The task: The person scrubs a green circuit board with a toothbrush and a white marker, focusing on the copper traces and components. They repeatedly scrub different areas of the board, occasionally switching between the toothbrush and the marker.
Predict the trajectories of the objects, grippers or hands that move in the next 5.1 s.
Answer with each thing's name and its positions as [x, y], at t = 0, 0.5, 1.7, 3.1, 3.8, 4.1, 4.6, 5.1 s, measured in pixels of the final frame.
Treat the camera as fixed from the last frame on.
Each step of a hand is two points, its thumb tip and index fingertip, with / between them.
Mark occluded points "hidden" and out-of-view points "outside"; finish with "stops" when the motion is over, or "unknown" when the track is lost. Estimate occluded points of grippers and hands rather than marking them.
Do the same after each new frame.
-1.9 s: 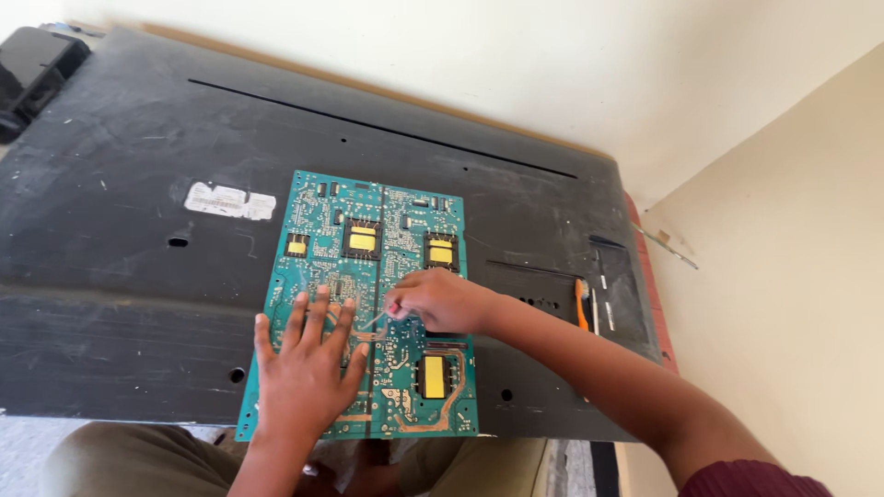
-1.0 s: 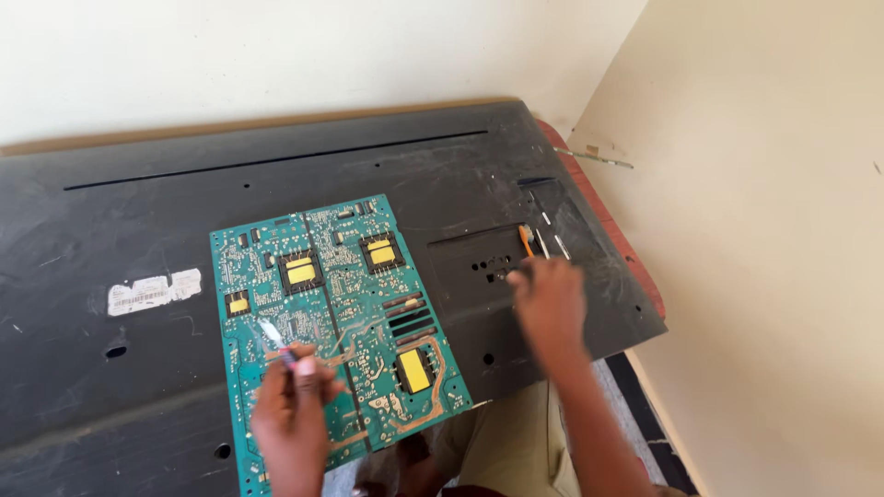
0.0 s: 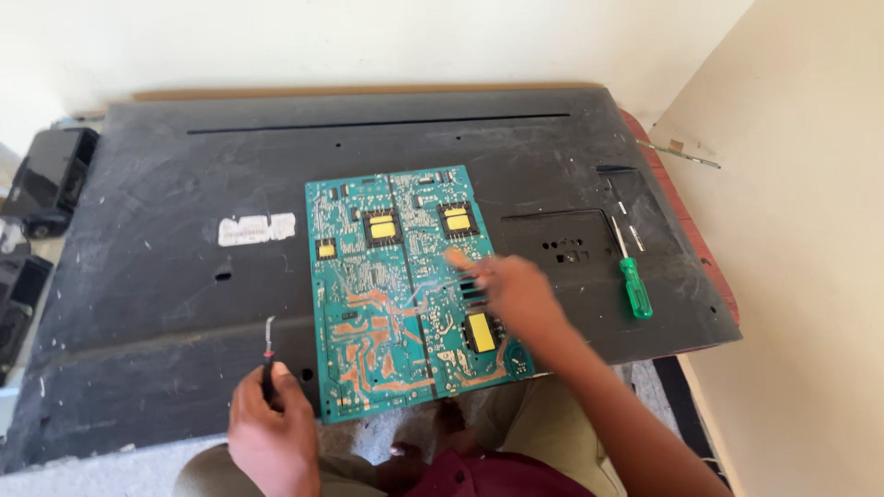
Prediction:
orange toothbrush: [481, 277] [423, 330] [422, 273] [376, 289] [360, 317] [403, 332] [464, 348] [545, 341]
thin red-and-black scraper with pale metal tips: [268, 369] [288, 353] [301, 360] [295, 363] [294, 366] [301, 362] stops
left hand: [276, 363]/[269, 367] [298, 354]/[291, 351] [309, 357]/[300, 352] [307, 364]/[298, 359] [305, 364]/[293, 361] [309, 364]/[295, 358] [307, 357]/[297, 354] [309, 356]/[298, 351]
right hand: [470, 288]/[456, 277] [450, 319]/[436, 312] [432, 267]/[417, 270] [393, 302]/[388, 307] [385, 328]/[381, 335] [421, 314]/[412, 324] [476, 306]/[463, 314] [549, 324]/[543, 322]

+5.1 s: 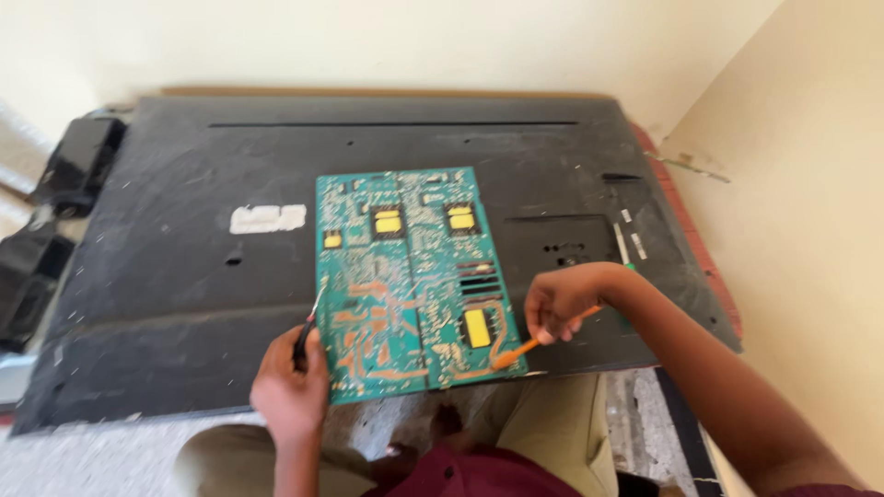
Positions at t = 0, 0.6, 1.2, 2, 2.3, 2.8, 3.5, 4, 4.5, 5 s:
orange toothbrush: [541, 338] [493, 351] [549, 265] [552, 274] stops
thin red-and-black scraper with pale metal tips: [304, 335] [302, 330] [336, 334] [474, 312] [471, 319] [469, 330] [448, 304] [442, 318] [438, 312] [452, 323]
left hand: [312, 332]/[302, 327] [311, 334]/[303, 326] [344, 340]/[333, 326] [434, 361]/[456, 357] [436, 363]/[453, 359] [403, 307]/[422, 325] [419, 310]/[390, 265] [422, 317]/[387, 263] [421, 320]/[389, 263] [427, 316]/[387, 261]
right hand: [548, 323]/[542, 322] [502, 343]/[500, 338] [548, 275]/[556, 248] [484, 289]/[476, 298] [483, 296]/[474, 306] [450, 328]/[456, 321] [432, 302]/[443, 299] [426, 314]/[433, 308] [425, 311]/[434, 307] [436, 317]/[445, 314]

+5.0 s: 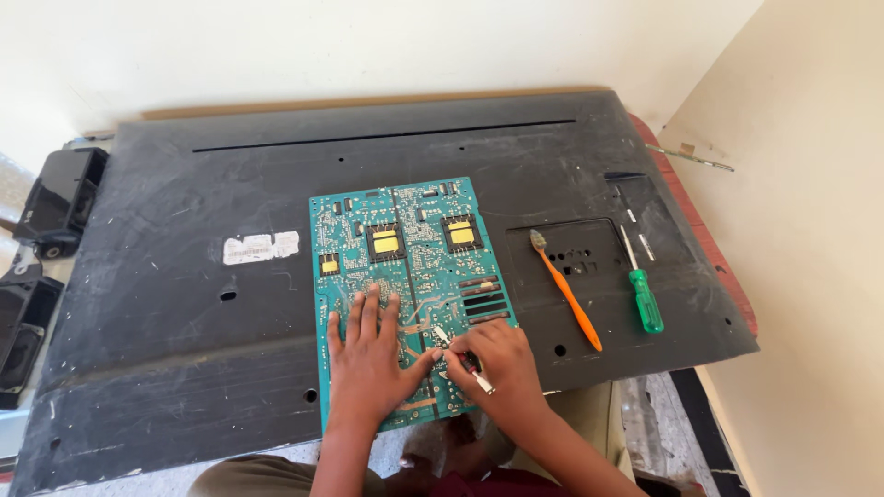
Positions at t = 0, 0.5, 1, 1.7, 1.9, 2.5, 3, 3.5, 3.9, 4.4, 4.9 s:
green circuit board: [412, 300] [412, 302] [411, 300] [414, 299] [408, 300] [409, 303] [402, 304] [408, 306] [414, 303] [402, 317] [410, 309]
thin red-and-black scraper with pale metal tips: [464, 360] [468, 350] [472, 328] [458, 328] [465, 325] [464, 337] [451, 342] [478, 317] [523, 341] [494, 398] [484, 303]
left hand: [437, 350]/[389, 293] [434, 349]/[406, 296] [434, 348]/[406, 293] [437, 351]/[398, 293] [438, 350]/[397, 296] [434, 348]/[397, 293] [435, 353]/[398, 296] [436, 352]/[396, 298] [399, 317]/[340, 287] [383, 276]/[317, 259] [404, 267]/[351, 229]
right hand: [446, 355]/[456, 351] [449, 343]/[456, 341] [456, 325]/[462, 321] [439, 316]/[448, 315] [448, 314]/[456, 315] [437, 325]/[442, 319] [431, 328]/[440, 329] [463, 313]/[469, 308] [515, 314]/[498, 306] [474, 381]/[461, 377] [464, 310]/[466, 299]

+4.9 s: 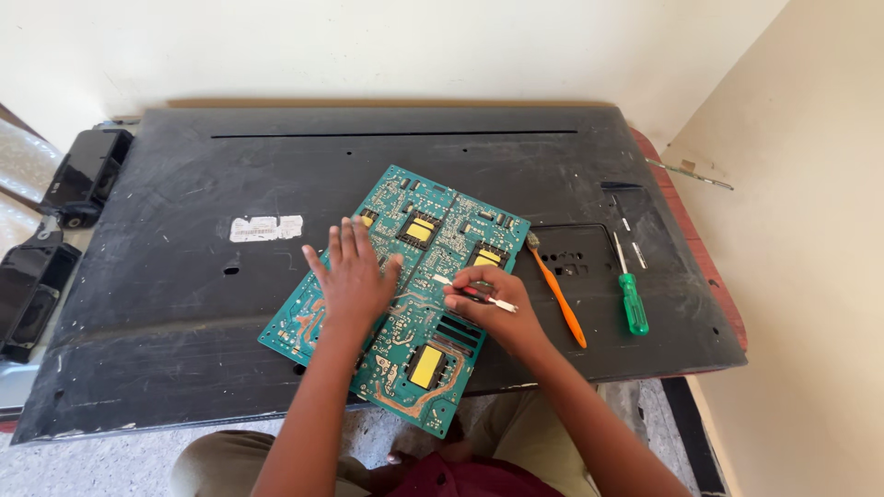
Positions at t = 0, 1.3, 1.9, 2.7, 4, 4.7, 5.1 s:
thin red-and-black scraper with pale metal tips: [475, 294] [385, 276] [378, 279] [391, 287] [404, 287] [397, 276] [494, 290]
left hand: [402, 258]/[355, 218] [428, 324]/[390, 279] stops
right hand: [455, 299]/[459, 290] [434, 295]/[415, 286] [433, 293]/[412, 284] [433, 297]/[411, 286] [427, 290]/[427, 279] [433, 290]/[428, 279] [507, 302]/[516, 288]

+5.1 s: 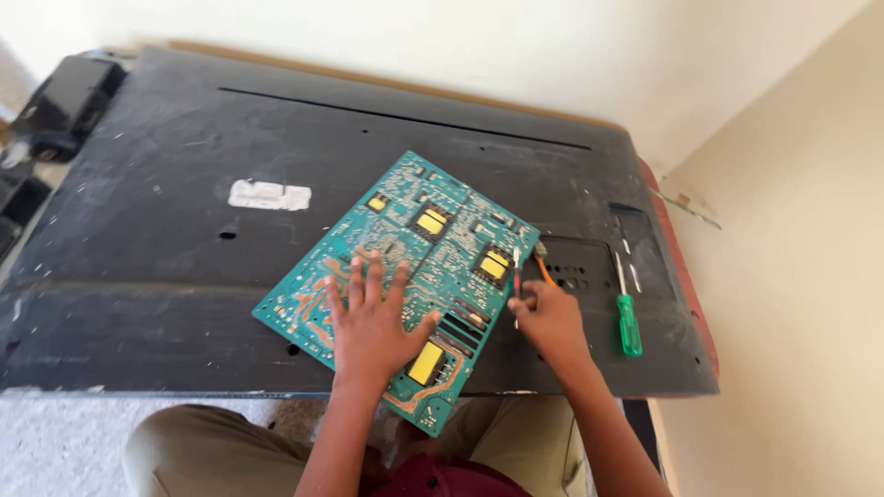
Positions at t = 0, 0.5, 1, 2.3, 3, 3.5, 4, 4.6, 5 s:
orange toothbrush: [551, 282] [572, 268] [452, 290] [421, 291] [570, 292] [564, 293] stops
thin red-and-black scraper with pale metal tips: [517, 286] [547, 281] [547, 281] [547, 281] [547, 281] [546, 253] [506, 302] [495, 362] [487, 372]
left hand: [433, 314]/[398, 263] [423, 305]/[387, 253] [385, 305]/[379, 259] [374, 296]/[333, 246] [393, 290]/[389, 279] [418, 308]/[388, 275] [413, 304]/[396, 268] [395, 298]/[392, 268] [394, 298]/[392, 267]
right hand: [510, 300]/[519, 288] [564, 279]/[568, 278] [482, 316]/[444, 288] [451, 311]/[417, 287] [573, 305]/[566, 274] [521, 265]/[530, 258] [496, 308]/[487, 299] [479, 364]/[482, 359] [483, 369]/[482, 368]

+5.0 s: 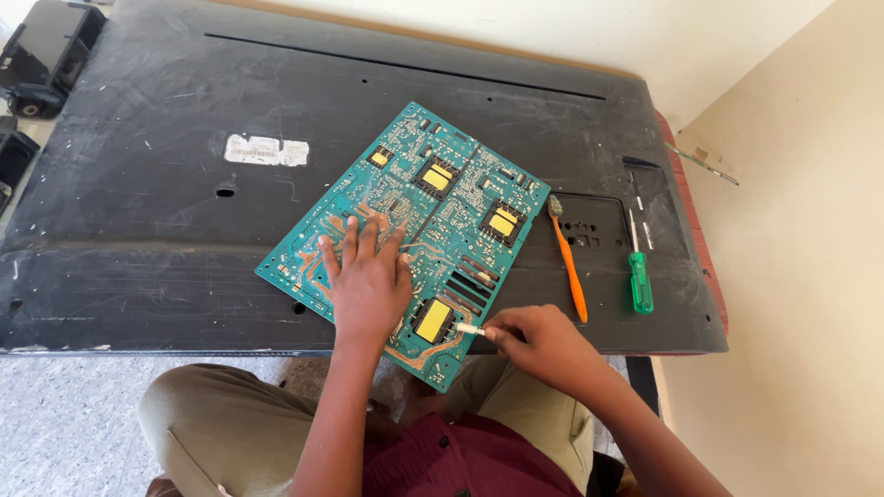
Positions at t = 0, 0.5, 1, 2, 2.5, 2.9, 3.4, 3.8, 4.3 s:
green circuit board: [410, 240] [410, 241] [410, 239] [410, 239] [413, 239] [408, 238] [410, 233] [432, 234] [432, 234]
thin red-and-black scraper with pale metal tips: [497, 334] [490, 334] [490, 339] [484, 308] [485, 320] [480, 349] [517, 344] [531, 346] [530, 362]
left hand: [400, 260]/[397, 228] [401, 261]/[398, 229] [400, 261]/[398, 229] [400, 259]/[396, 228] [397, 257]/[397, 229] [395, 253]/[393, 228] [398, 254]/[387, 218] [494, 308]/[493, 303] [485, 339]/[493, 345]
right hand: [490, 333]/[489, 331] [486, 339]/[489, 333] [485, 352]/[486, 335] [483, 323]/[490, 312] [473, 324]/[493, 321] [467, 339]/[468, 349] [512, 340]/[499, 335] [501, 366]/[497, 348] [491, 394]/[493, 373]

